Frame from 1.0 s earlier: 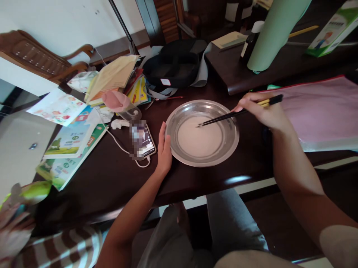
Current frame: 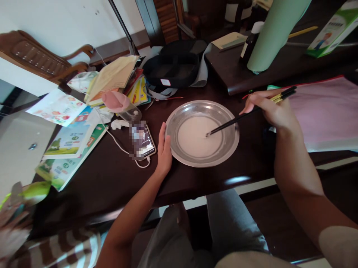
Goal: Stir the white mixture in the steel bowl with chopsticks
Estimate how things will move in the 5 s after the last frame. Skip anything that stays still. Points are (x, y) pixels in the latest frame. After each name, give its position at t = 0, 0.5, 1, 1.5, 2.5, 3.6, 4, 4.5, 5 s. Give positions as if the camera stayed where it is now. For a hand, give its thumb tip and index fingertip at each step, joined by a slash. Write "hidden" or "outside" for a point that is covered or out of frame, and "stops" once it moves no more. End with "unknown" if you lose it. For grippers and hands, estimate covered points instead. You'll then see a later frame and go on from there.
black chopsticks with gold bands: (251, 112) (246, 117) (236, 123) (229, 123) (234, 117) (244, 116) (247, 114) (244, 117) (239, 120)
right hand: (245, 98)/(244, 112) (239, 103)/(239, 116) (231, 113)/(232, 122) (229, 116)/(228, 123) (232, 107)/(231, 117) (238, 103)/(238, 115) (241, 100)/(240, 114) (238, 103)/(239, 116) (235, 109)/(235, 120)

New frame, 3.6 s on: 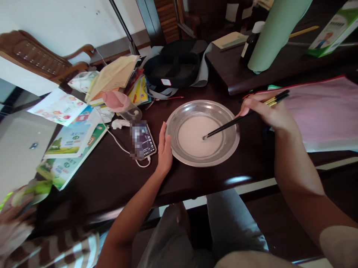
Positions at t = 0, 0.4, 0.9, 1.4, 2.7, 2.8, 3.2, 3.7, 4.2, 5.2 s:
black chopsticks with gold bands: (246, 115) (248, 114) (246, 116) (241, 120) (247, 114) (236, 120) (243, 118) (242, 120) (235, 121) (231, 118)
right hand: (240, 102)/(240, 115) (243, 100)/(242, 114) (239, 103)/(240, 116) (236, 108)/(236, 120) (243, 99)/(242, 113) (233, 109)/(233, 120) (238, 104)/(238, 118) (236, 108)/(237, 120) (233, 111)/(231, 121) (230, 110)/(229, 118)

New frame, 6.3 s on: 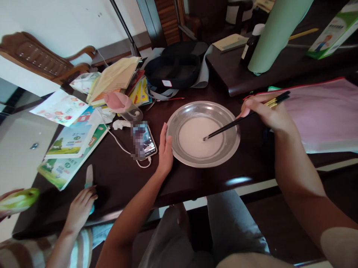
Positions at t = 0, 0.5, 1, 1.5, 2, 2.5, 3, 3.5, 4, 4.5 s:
black chopsticks with gold bands: (247, 117) (239, 121) (237, 123) (234, 122) (232, 119) (235, 117) (240, 114) (247, 112) (249, 113) (247, 117)
right hand: (241, 103)/(241, 116) (235, 109)/(235, 120) (234, 112)/(234, 120) (233, 112)/(232, 120) (232, 112)/(230, 119) (234, 108)/(232, 117) (238, 103)/(237, 114) (244, 99)/(241, 112) (244, 98)/(243, 113) (241, 103)/(241, 116)

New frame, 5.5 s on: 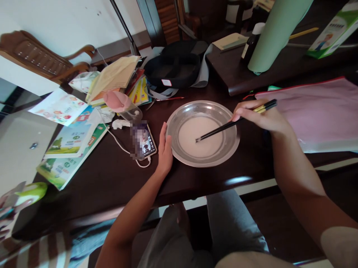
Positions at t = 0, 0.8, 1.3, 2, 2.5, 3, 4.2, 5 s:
black chopsticks with gold bands: (237, 121) (248, 114) (244, 118) (236, 115) (240, 112) (246, 112) (234, 117) (229, 121)
right hand: (233, 111)/(233, 121) (243, 99)/(243, 114) (239, 104)/(239, 117) (234, 105)/(232, 115) (237, 101)/(236, 113) (241, 99)/(240, 112) (233, 107)/(232, 116) (229, 113)/(228, 121)

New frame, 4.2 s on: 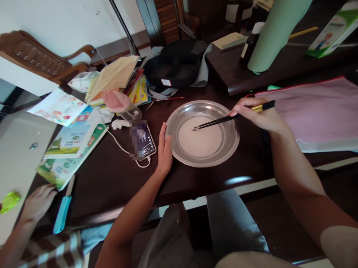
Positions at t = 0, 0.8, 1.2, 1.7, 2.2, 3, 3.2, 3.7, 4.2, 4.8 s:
black chopsticks with gold bands: (234, 117) (229, 121) (231, 123) (230, 120) (234, 117) (231, 121) (249, 113) (245, 117) (237, 123) (233, 120)
right hand: (233, 107)/(232, 116) (230, 113)/(228, 121) (229, 114)/(228, 122) (229, 112)/(228, 120) (232, 108)/(231, 117) (230, 114)/(229, 121) (243, 98)/(243, 113) (239, 105)/(239, 118) (233, 112)/(232, 122) (233, 111)/(231, 119)

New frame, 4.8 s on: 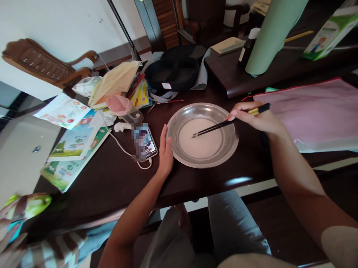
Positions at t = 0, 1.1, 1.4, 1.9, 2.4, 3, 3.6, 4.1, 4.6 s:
black chopsticks with gold bands: (231, 121) (245, 113) (231, 118) (232, 117) (237, 115) (237, 123) (226, 125) (226, 124) (228, 120)
right hand: (230, 113)/(229, 121) (241, 98)/(241, 113) (230, 110)/(228, 119) (230, 109)/(230, 118) (234, 105)/(234, 116) (233, 111)/(234, 122) (224, 119)/(225, 125) (224, 117)/(224, 123) (227, 114)/(227, 121)

